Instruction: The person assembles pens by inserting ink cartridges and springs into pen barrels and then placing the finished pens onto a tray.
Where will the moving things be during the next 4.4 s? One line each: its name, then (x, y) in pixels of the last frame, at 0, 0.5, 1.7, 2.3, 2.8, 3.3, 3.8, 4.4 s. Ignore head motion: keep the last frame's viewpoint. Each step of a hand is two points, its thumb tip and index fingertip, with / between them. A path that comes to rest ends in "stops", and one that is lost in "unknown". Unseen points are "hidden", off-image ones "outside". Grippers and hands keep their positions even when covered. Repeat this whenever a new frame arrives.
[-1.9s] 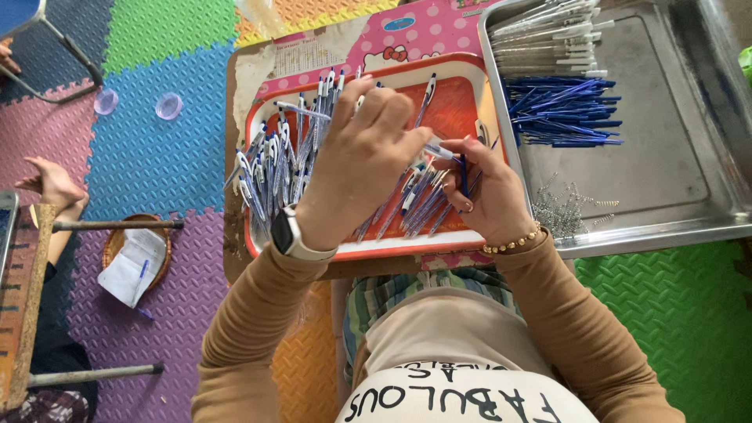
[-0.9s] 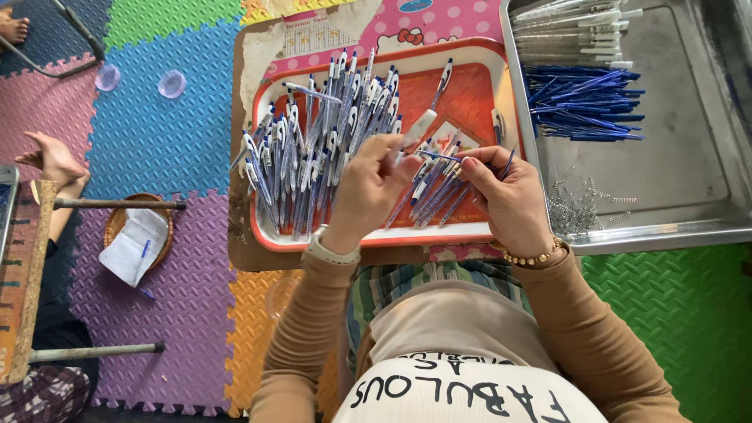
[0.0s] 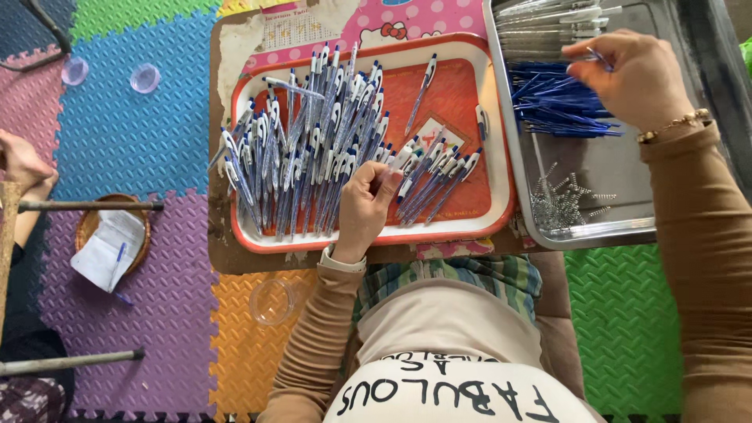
clear pen barrel with white clip: (385, 173) (424, 194) (498, 170) (552, 5) hidden hidden hidden hidden
clear pen barrel with white clip: hidden hidden hidden hidden hidden (408, 166) (414, 187) (417, 193)
thin blue pin tool: (599, 59) (460, 215) hidden (590, 1) (532, 77) (462, 170) (442, 171) (431, 182)
left hand: (398, 175)/(390, 187) (430, 196)/(423, 201) (442, 205)/(441, 188) (427, 197)/(433, 193) (438, 190)/(429, 174) (423, 180)/(415, 161) (417, 189)/(416, 166) (422, 194)/(420, 170)
right hand: (570, 66)/(568, 55) (438, 208)/(435, 202) (544, 167)/(534, 165) (579, 12)/outside (513, 96)/(505, 102) (464, 173)/(462, 165) (446, 173)/(439, 164) (436, 186)/(430, 176)

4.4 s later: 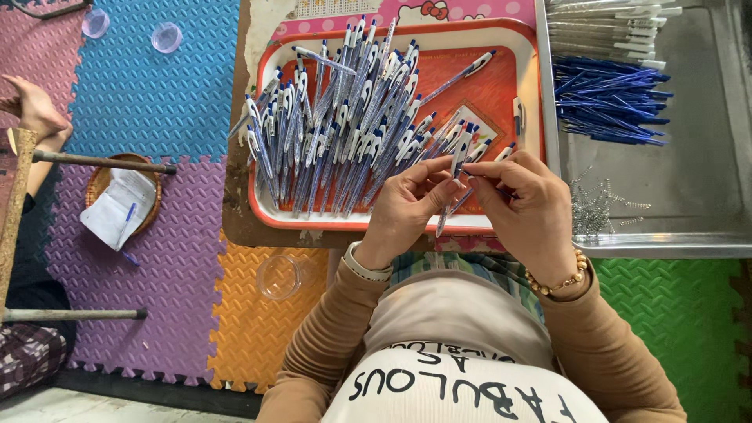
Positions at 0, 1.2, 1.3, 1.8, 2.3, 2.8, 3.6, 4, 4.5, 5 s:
clear pen barrel with white clip: (452, 183) (455, 169) (459, 169) (461, 167) (465, 152) (441, 135) (435, 153) (425, 160) (457, 183) (501, 183)
thin blue pin tool: (470, 173) (488, 175) (507, 162) hidden hidden hidden (524, 207) (515, 210) (505, 214) (613, 215)
blue ink cartridge: hidden hidden hidden hidden hidden (479, 154) (478, 180) (605, 104) hidden hidden
dark blue pen plunger: (470, 127) (472, 133) (476, 139) (512, 133) (491, 179) (522, 169) hidden hidden hidden hidden
left hand: (457, 184)/(456, 159) (459, 187)/(453, 164) (457, 187)/(454, 165) (444, 177)/(460, 162) (467, 138)/(467, 138) (424, 121)/(441, 120) (458, 159)/(449, 168) (445, 166)/(439, 179) (478, 186)/(457, 202) (502, 189)/(498, 189)
right hand: (475, 178)/(470, 167) (477, 184)/(478, 168) (491, 165)/(484, 148) (552, 118)/(543, 118) (500, 140)/(476, 132) (500, 161)/(486, 159) (502, 208)/(489, 192) (640, 110)/(637, 122) (473, 215)/(480, 190) (591, 213)/(591, 202)

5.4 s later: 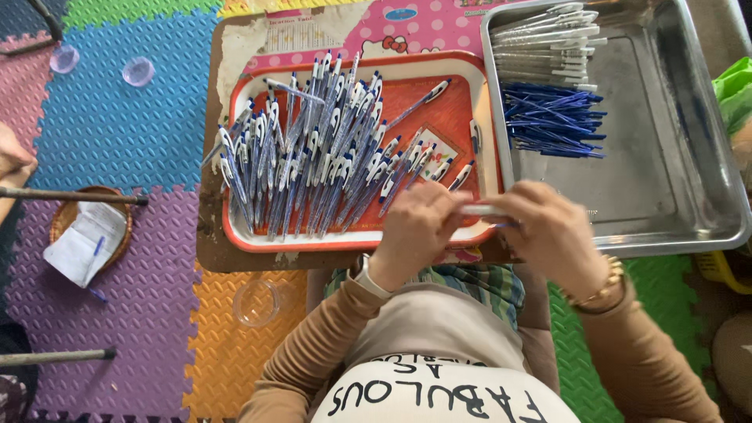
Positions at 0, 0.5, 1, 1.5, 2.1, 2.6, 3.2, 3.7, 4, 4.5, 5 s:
clear pen barrel with white clip: (471, 210) (544, 21) (534, 19) hidden hidden hidden hidden hidden hidden hidden hidden
clear pen barrel with white clip: (436, 175) (436, 175) (436, 175) (422, 186) (412, 193) (413, 196) (407, 181) (419, 196) (416, 193) (424, 175) (415, 167)
thin blue pin tool: hidden hidden hidden (481, 178) (441, 180) (438, 185) (451, 175) (461, 168) (465, 170) (471, 175) (477, 179)
dark blue pen plunger: hidden hidden hidden hidden (431, 138) (431, 143) (424, 142) (440, 167) (457, 163) (449, 196) (453, 216)
left hand: (467, 211)/(469, 197) (396, 216)/(397, 202) (395, 213)/(397, 202) (422, 192)/(427, 173) (415, 193)/(421, 167) (421, 200)/(423, 170) (414, 197)/(413, 167) (417, 206)/(425, 185) (409, 201)/(424, 185) (425, 172)/(424, 167) (400, 159)/(409, 161)
right hand: (495, 216)/(482, 202) (574, 27)/(573, 10) (549, 36)/(557, 14) (484, 181)/(480, 173) (447, 183)/(441, 171) (441, 189)/(434, 177) (431, 186)/(426, 180) (442, 171)/(437, 165) (486, 145)/(467, 143) (456, 166)/(433, 160) (439, 181)/(430, 173)

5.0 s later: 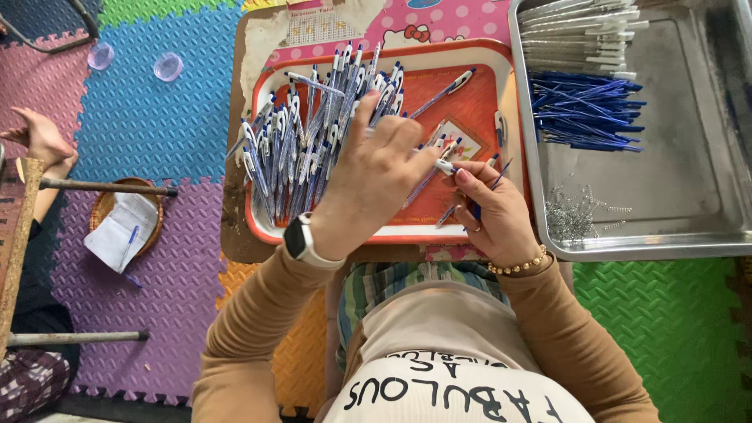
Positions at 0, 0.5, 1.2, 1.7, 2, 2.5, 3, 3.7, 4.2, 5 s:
clear pen barrel with white clip: (436, 161) (390, 147) (580, 227) (564, 211) (546, 187) (581, 80) hidden hidden hidden hidden
clear pen barrel with white clip: hidden hidden hidden hidden hidden hidden hidden (432, 160) (441, 171) (438, 181)
thin blue pin tool: (502, 173) (515, 178) (590, 117) (650, 69) hidden hidden hidden (477, 168) (467, 167) (451, 178)
blue ink cartridge: (457, 172) (449, 170) (629, 149) (579, 96) hidden hidden hidden hidden hidden hidden
dark blue pen plunger: (476, 211) hidden hidden hidden (552, 148) stops
left hand: (422, 152)/(431, 154) (379, 156)/(392, 145) (563, 223)/(560, 224) (550, 214)/(564, 198) (532, 197)/(541, 183) (453, 194)/(454, 166) (420, 195)/(426, 180) (434, 175)/(439, 159) (431, 174)/(438, 149) (431, 189)/(438, 159)
right hand: (462, 175)/(452, 166) (472, 177)/(466, 170) (670, 155)/(664, 145) (616, 74)/(612, 75) (556, 207)/(549, 177) (633, 72)/(634, 79) unknown

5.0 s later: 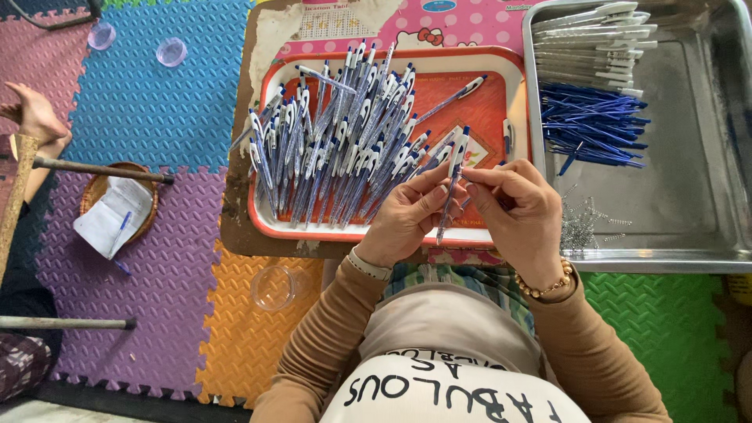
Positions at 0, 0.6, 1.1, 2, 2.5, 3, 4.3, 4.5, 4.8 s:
clear pen barrel with white clip: (452, 184) (453, 184) (449, 177) (458, 188) (453, 186) (447, 185) (456, 158) (442, 162) (397, 153)
thin blue pin tool: (468, 182) (465, 181) (484, 171) (517, 153) (520, 156) (514, 163) (508, 169) (507, 170) (497, 181)
blue ink cartridge: hidden hidden hidden hidden hidden hidden hidden (461, 169) (441, 170)
dark blue pen plunger: (465, 130) (468, 142) (459, 135) (483, 168) (485, 166) (482, 162) (476, 187) (474, 196) hidden
left hand: (444, 191)/(452, 163) (446, 196)/(450, 161) (446, 192)/(446, 159) (446, 197)/(461, 185) (445, 198)/(455, 182) (434, 194)/(449, 184) (441, 143)/(442, 158) (431, 135)/(428, 150) (388, 154)/(390, 142)
right hand: (472, 183)/(473, 169) (471, 185)/(467, 173) (465, 180)/(459, 172) (491, 157)/(481, 157) (497, 153)/(485, 156) (486, 159)/(473, 161) (479, 158)/(462, 163) (473, 166)/(456, 164) (462, 179)/(455, 177)

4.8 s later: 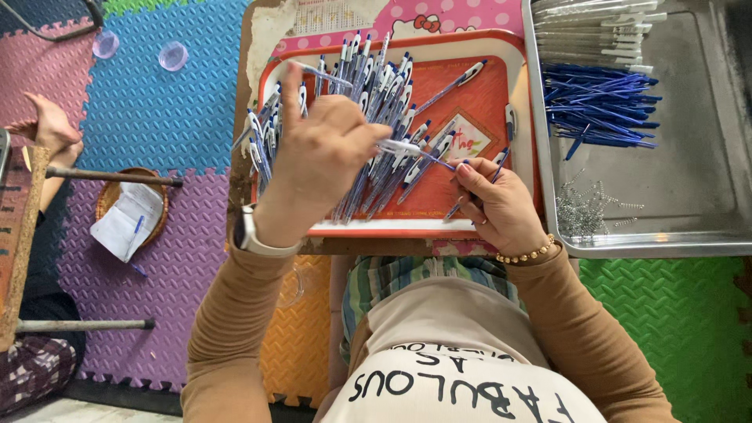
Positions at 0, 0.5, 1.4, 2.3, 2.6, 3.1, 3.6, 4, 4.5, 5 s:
clear pen barrel with white clip: (391, 146) (410, 164) (438, 182) (494, 215) (549, 161) (601, 10) hidden hidden hidden hidden
clear pen with white clip and blue button: (477, 184) (477, 184) (477, 184) (477, 184) (477, 184) (477, 184) (474, 171) (445, 169) (435, 176) (436, 178)
thin blue pin tool: (498, 169) (503, 180) (490, 225) (531, 230) (539, 212) (551, 181) (563, 152) (497, 183) (468, 176) (464, 178)
blue ink cartridge: (439, 161) (444, 178) (595, 86) stops
left hand: (383, 147)/(384, 135) (429, 166)/(429, 164) (469, 184)/(465, 197) (492, 212)/(493, 209) (470, 203)/(476, 197) (470, 203)/(473, 196) (477, 193)/(482, 168) (454, 180)/(460, 154) (450, 188)/(455, 159) (452, 194)/(455, 165)
right hand: (462, 169)/(455, 167) (459, 187)/(451, 181) (476, 214)/(474, 190) (501, 225)/(501, 190) (581, 158)/(580, 153) outside/(644, 15) (570, 153)/(566, 145) (499, 184)/(494, 176) (473, 178)/(471, 167) (471, 179)/(466, 170)

